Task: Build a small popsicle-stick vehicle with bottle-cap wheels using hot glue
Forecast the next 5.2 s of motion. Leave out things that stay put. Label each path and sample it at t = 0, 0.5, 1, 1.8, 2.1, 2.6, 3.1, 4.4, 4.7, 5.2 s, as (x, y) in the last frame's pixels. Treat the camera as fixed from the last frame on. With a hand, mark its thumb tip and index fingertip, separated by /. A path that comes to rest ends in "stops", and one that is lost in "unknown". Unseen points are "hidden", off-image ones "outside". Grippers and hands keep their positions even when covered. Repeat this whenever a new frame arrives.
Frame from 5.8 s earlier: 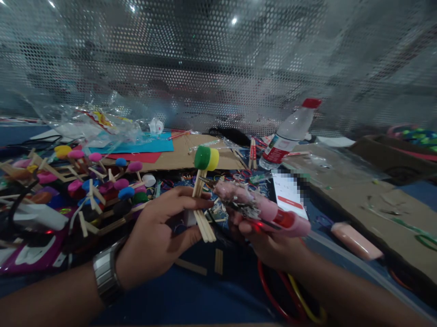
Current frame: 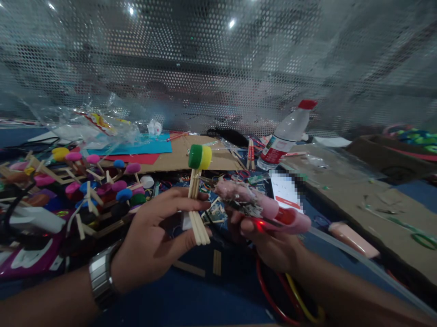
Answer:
popsicle-stick vehicle frame with bottle-cap wheels: (194, 189) (171, 174) (148, 155) (157, 161) (185, 179) (204, 204) (211, 212) (212, 219) stops
pink hot glue gun: hidden (258, 203) (230, 259) (256, 201) (279, 182) (330, 209) (311, 209) (296, 211) (292, 211) (290, 210)
short bundle of wooden sticks: (217, 263) (217, 263) (219, 250) (222, 232) (233, 203) (235, 201) (228, 200) (223, 204) stops
left hand: (204, 231)/(210, 208) (193, 200)/(191, 183) (168, 166)/(165, 160) (181, 171)/(173, 166) (203, 202)/(198, 190) (222, 239)/(218, 218) (228, 258)/(226, 227) (235, 266)/(230, 238) stops

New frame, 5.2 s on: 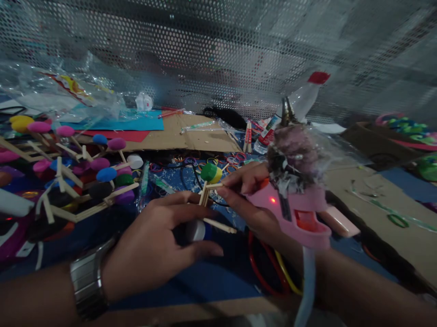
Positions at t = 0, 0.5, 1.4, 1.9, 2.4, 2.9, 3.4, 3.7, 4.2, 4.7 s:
pink hot glue gun: (292, 190) (289, 190) (281, 182) (281, 186) (277, 185) (272, 184) stops
left hand: (225, 247)/(222, 219) (225, 248)/(222, 219) (227, 250)/(232, 224) (225, 248)/(235, 226) (228, 248)/(230, 235) (224, 249)/(233, 223) (225, 248)/(231, 224) (226, 248)/(233, 223) stops
right hand: (220, 186)/(247, 195) (219, 188)/(244, 196) (217, 183)/(243, 193) (218, 186)/(241, 196) (218, 186)/(240, 197) (216, 187)/(236, 196) stops

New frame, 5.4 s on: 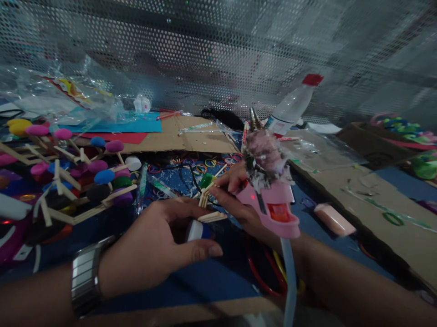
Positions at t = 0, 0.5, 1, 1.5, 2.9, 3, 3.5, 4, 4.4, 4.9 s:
popsicle-stick vehicle frame with bottle-cap wheels: (202, 203) (200, 198) (188, 196) (182, 181) (192, 199) stops
pink hot glue gun: (266, 183) (280, 167) (267, 160) (268, 165) (274, 184) (273, 184) (271, 184) (269, 186) stops
short bundle of wooden sticks: (210, 187) (212, 180) (202, 178) (202, 170) (216, 198) stops
left hand: (220, 246)/(226, 223) (214, 229)/(212, 217) (191, 199)/(188, 196) (197, 187)/(177, 174) (196, 204)/(193, 198) (196, 205)/(193, 200) (194, 208)/(190, 203) (196, 209)/(192, 203) (195, 208)/(188, 206) (199, 214)/(194, 205)
right hand: (211, 187)/(230, 194) (220, 173)/(242, 180) (220, 176)/(235, 177) (218, 184)/(235, 180) (219, 205)/(238, 200) (218, 205)/(237, 200) (218, 205)/(238, 202) (219, 204)/(234, 201) stops

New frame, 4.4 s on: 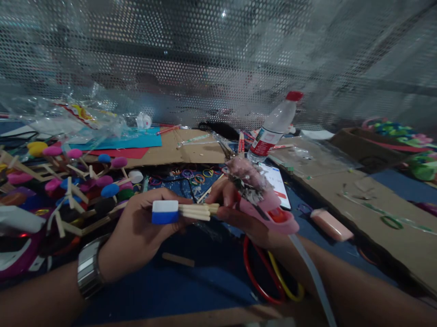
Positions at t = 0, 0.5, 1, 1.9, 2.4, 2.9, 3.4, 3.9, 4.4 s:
popsicle-stick vehicle frame with bottle-cap wheels: (192, 211) (193, 210) (181, 195) (189, 208) (190, 208) (191, 208) (187, 203) (197, 229) (199, 238)
pink hot glue gun: (256, 197) (255, 196) (247, 170) (258, 201) (256, 204) (256, 202) (267, 173) (240, 167) (235, 163)
short bundle of wooden sticks: (214, 209) (213, 207) (199, 190) (210, 208) (210, 209) (210, 209) (206, 203) (217, 234) (219, 245)
left hand: (193, 217)/(187, 216) (197, 223)/(192, 214) (195, 197)/(182, 190) (199, 222)/(186, 202) (195, 220)/(188, 202) (191, 216)/(187, 203) (198, 207)/(185, 205) (203, 234)/(196, 227) (205, 251)/(192, 239)
right hand: (213, 213)/(228, 210) (215, 212)/(227, 209) (221, 178)/(225, 177) (205, 224)/(208, 203) (203, 223)/(210, 210) (205, 222)/(209, 207) (235, 176)/(230, 177) (223, 180)/(228, 173) (224, 189)/(223, 170)

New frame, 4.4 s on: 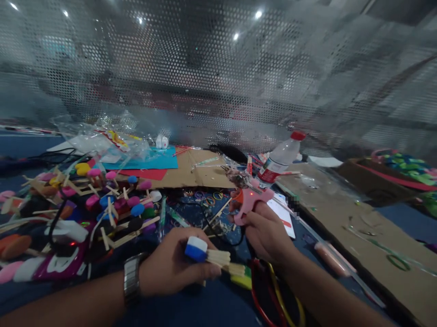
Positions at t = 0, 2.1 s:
popsicle-stick vehicle frame with bottle-cap wheels: (220, 261) (216, 269)
short bundle of wooden sticks: (236, 269) (233, 281)
left hand: (226, 273)/(212, 261) (220, 284)/(212, 264)

